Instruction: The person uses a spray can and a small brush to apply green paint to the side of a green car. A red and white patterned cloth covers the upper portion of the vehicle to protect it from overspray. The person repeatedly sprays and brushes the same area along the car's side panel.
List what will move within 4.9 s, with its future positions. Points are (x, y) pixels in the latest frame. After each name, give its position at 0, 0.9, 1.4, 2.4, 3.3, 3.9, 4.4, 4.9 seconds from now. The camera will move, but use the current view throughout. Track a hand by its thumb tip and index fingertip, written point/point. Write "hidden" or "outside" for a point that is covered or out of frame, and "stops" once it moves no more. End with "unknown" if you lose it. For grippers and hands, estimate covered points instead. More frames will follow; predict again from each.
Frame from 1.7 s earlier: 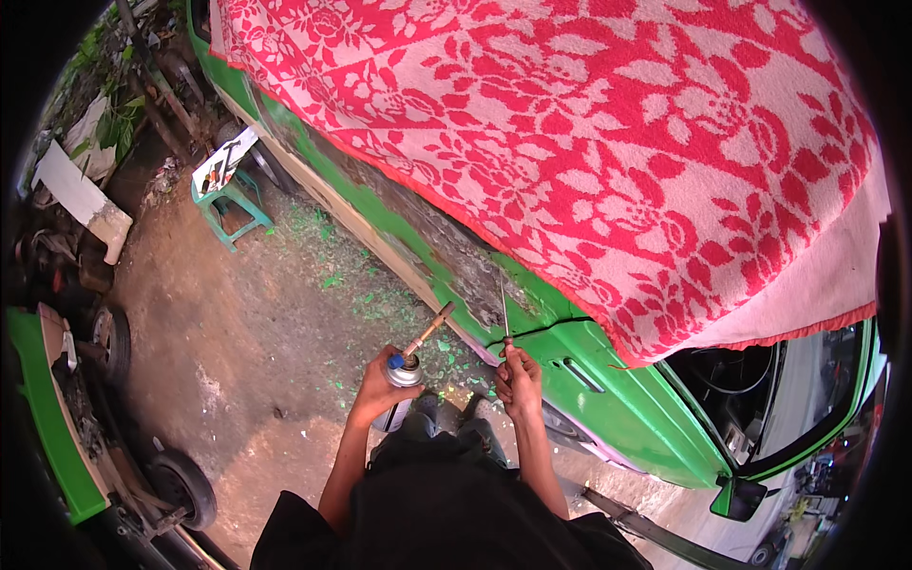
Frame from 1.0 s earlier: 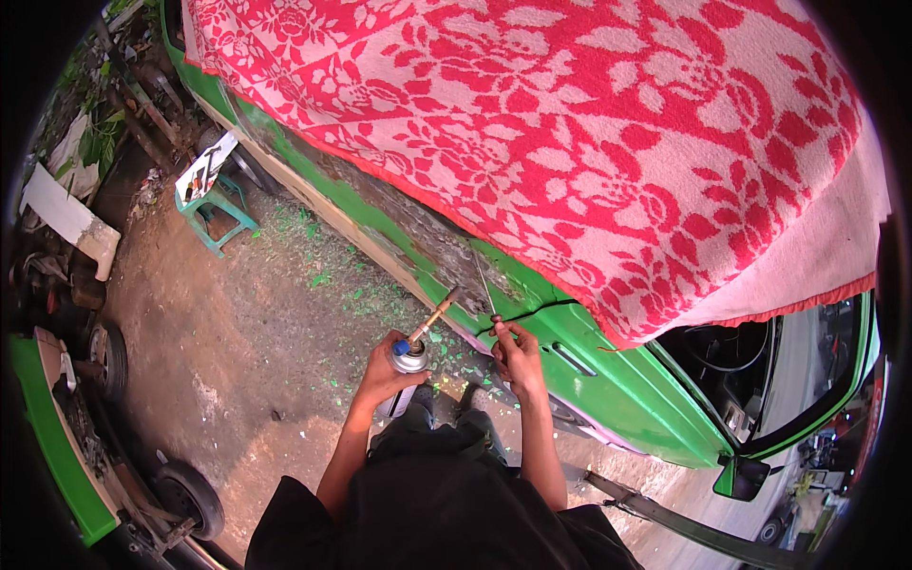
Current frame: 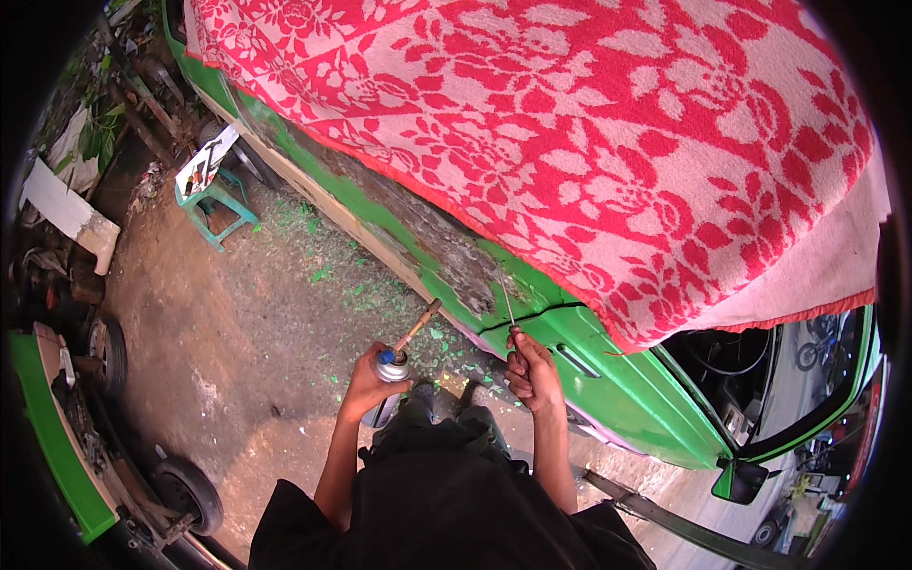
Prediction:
gas canister with torch nozzle: (392, 366) (411, 352) (397, 355) (385, 381) (374, 372) (392, 389) (429, 392) (409, 370)
thin red-handled scraper tool: (513, 323) (504, 317) (502, 318) (483, 301) (484, 313) (498, 315) (519, 340) (495, 315)
left hand: (411, 385)/(393, 360) (432, 369)/(414, 345) (417, 372)/(399, 348) (409, 394)/(385, 374) (398, 385)/(375, 364) (416, 403)/(392, 382) (454, 405)/(431, 386) (430, 385)/(409, 364)
right hand: (522, 334)/(513, 348) (511, 331)/(504, 344) (508, 335)/(501, 348) (488, 315)/(482, 326) (486, 331)/(478, 337) (504, 330)/(497, 342) (531, 353)/(523, 363) (506, 326)/(496, 333)

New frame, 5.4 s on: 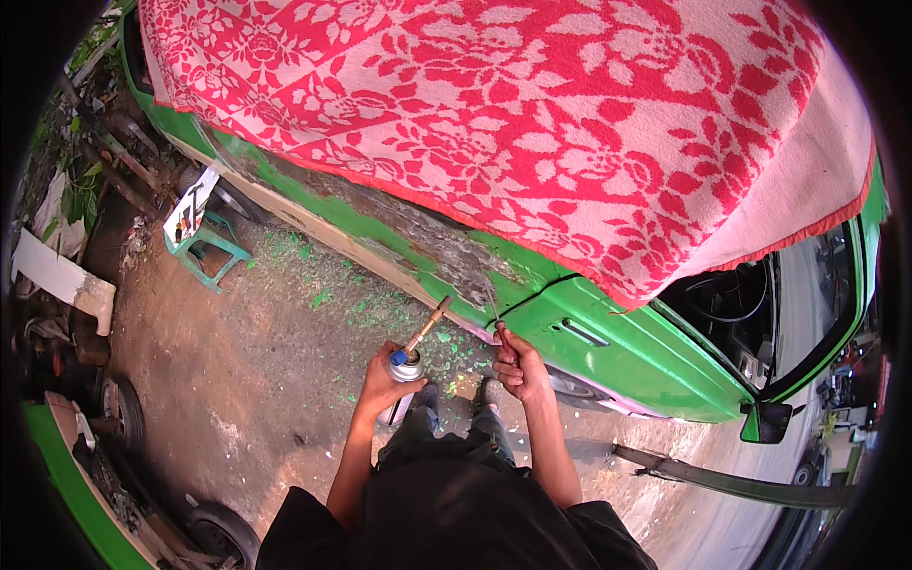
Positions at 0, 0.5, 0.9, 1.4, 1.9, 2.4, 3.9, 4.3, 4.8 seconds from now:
gas canister with torch nozzle: (405, 366) (430, 359) (450, 347) (454, 348) (450, 350) (453, 344) (444, 355) (449, 346) (444, 340)
thin red-handled scraper tool: (499, 318) (526, 340) (529, 338) (531, 328) (532, 326) (535, 326) (535, 327) (535, 324) (525, 318)
left hand: (425, 382)/(406, 359) (449, 375)/(431, 353) (470, 366)/(451, 343) (475, 363)/(454, 343) (469, 368)/(450, 345) (470, 363)/(453, 341) (464, 371)/(443, 350) (470, 363)/(449, 341) (466, 357)/(446, 337)
right hand: (511, 328)/(502, 335) (532, 358)/(523, 362) (537, 354)/(528, 360) (542, 341)/(536, 346) (544, 338)/(539, 341) (548, 337)/(543, 341) (545, 340)/(541, 344) (547, 335)/(542, 340) (533, 330)/(529, 336)

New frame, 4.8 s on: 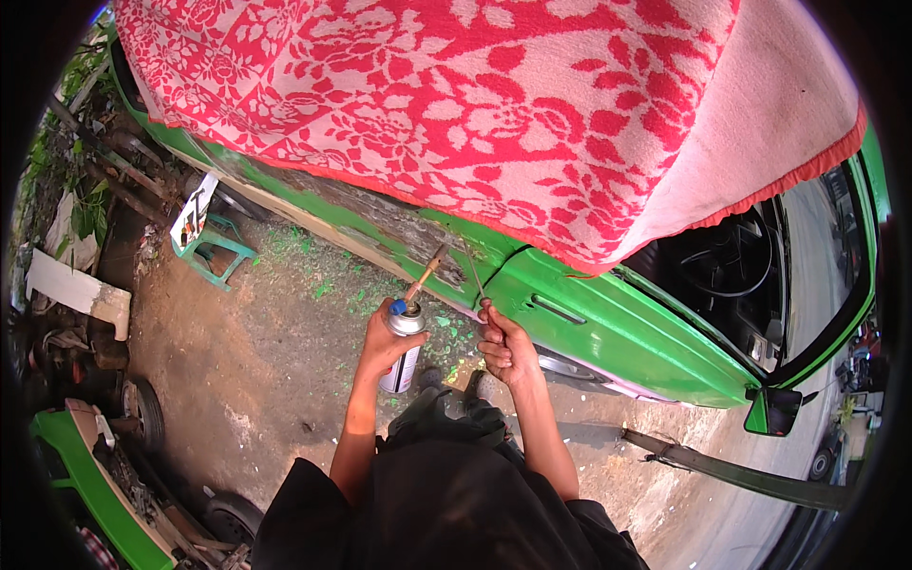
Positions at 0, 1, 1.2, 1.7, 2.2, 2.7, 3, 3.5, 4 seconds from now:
gas canister with torch nozzle: (406, 319) (399, 329) (402, 339) (406, 332) (399, 338) (400, 335) (403, 334) (406, 332) (398, 335)
left hand: (428, 336)/(409, 317) (422, 345)/(401, 325) (425, 354)/(404, 334) (430, 347)/(409, 326) (420, 355)/(400, 335) (419, 353)/(400, 332) (422, 351)/(403, 331) (424, 351)/(407, 331) (418, 352)/(398, 332)
right hand: (493, 307)/(489, 313) (482, 294)/(475, 299) (505, 310)/(498, 315) (505, 311)/(499, 317) (501, 307)/(496, 311) (503, 312)/(500, 320) (506, 315)/(502, 324) (504, 314)/(501, 322) (500, 320)/(495, 333)

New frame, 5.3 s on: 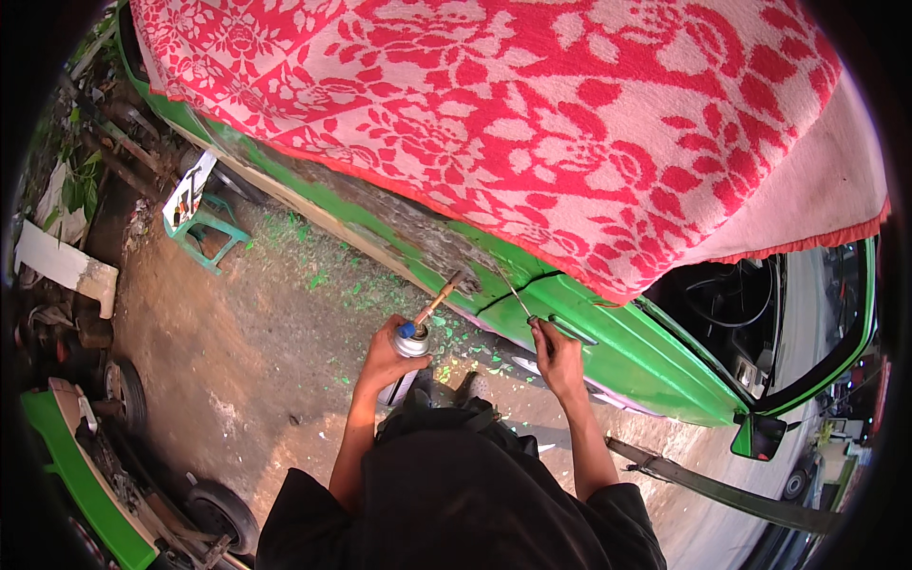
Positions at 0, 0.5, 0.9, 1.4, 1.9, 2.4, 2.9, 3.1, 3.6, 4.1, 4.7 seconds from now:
gas canister with torch nozzle: (412, 341) (411, 347) (414, 349) (416, 343) (409, 344) (393, 351) (406, 348) (408, 345) stops
thin red-handled scraper tool: (527, 312) (524, 318) (522, 318) (539, 280) (532, 271) (525, 276) (531, 275) (530, 273) (521, 283) stops
left hand: (428, 358)/(411, 336) (428, 365)/(411, 341) (431, 367)/(415, 341) (432, 363)/(414, 338) (425, 363)/(409, 338) (409, 369)/(393, 343) (421, 369)/(406, 341) (422, 366)/(407, 339) (419, 369)/(405, 342) (422, 366)/(407, 338) (429, 367)/(412, 341)
right hand: (536, 333)/(535, 325) (530, 338)/(528, 332) (535, 341)/(534, 331) (559, 296)/(552, 286) (558, 283)/(553, 280) (551, 289)/(546, 285) (552, 289)/(547, 285) (556, 290)/(552, 286) (544, 288)/(537, 284) stops

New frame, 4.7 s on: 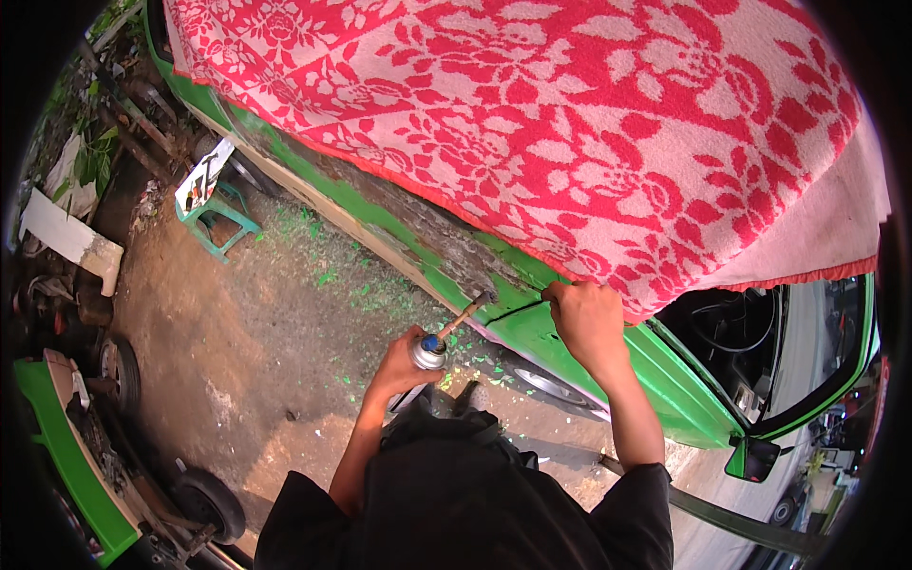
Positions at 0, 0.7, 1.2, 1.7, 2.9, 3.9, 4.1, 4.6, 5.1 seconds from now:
gas canister with torch nozzle: (429, 352) (431, 351) (431, 352) (430, 350) (428, 353) (425, 353) (427, 355) (434, 359) (451, 352)
thin red-handled scraper tool: (544, 294) (548, 291) (543, 288) (541, 294) (538, 292) (549, 296) (531, 341) (541, 370) (544, 353)
left hand: (443, 373)/(428, 346) (444, 372)/(429, 346) (443, 373)/(429, 346) (443, 371)/(430, 345) (442, 375)/(427, 348) (439, 375)/(425, 348) (441, 377)/(427, 351) (448, 381)/(436, 353) (466, 374)/(450, 349)
right hand: (560, 301)/(555, 299) (568, 306)/(565, 303) (566, 308)/(563, 306) (567, 313)/(562, 310) (552, 294)/(553, 295) (559, 305)/(562, 303) (540, 356)/(546, 350) (544, 391)/(542, 394) (546, 375)/(549, 372)

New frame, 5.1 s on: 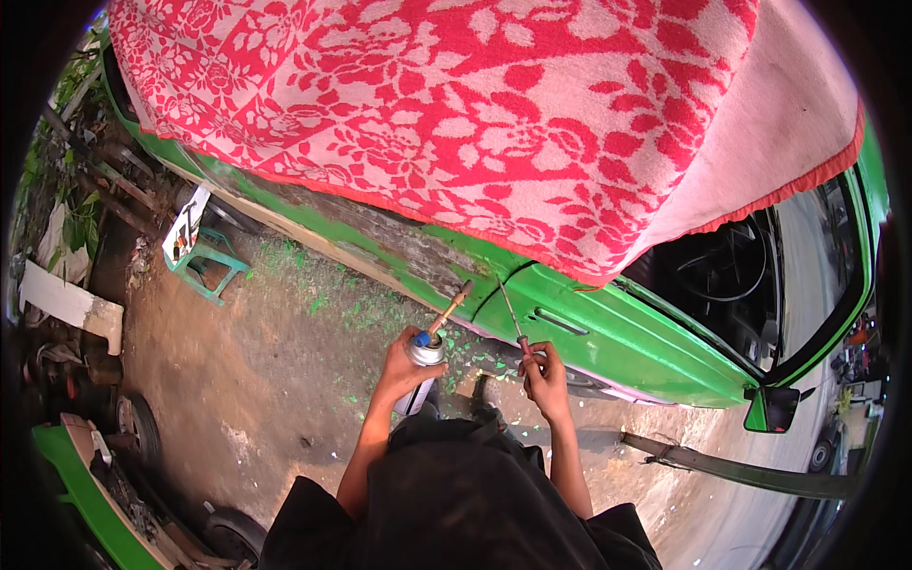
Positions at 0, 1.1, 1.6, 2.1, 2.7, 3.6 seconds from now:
gas canister with torch nozzle: (426, 349) (413, 370) (415, 369) (415, 369) (413, 358) (417, 365)
thin red-handled scraper tool: (520, 335) (504, 316) (514, 329) (511, 332) (508, 327) (510, 321)
left hand: (444, 368)/(426, 346) (434, 381)/(410, 364) (437, 381)/(414, 363) (436, 380)/(414, 361) (434, 372)/(414, 351) (440, 377)/(418, 358)
right hand: (525, 357)/(529, 354) (515, 333)/(517, 338) (520, 342)/(523, 347) (520, 349)/(523, 352) (517, 343)/(520, 348) (518, 336)/(521, 343)

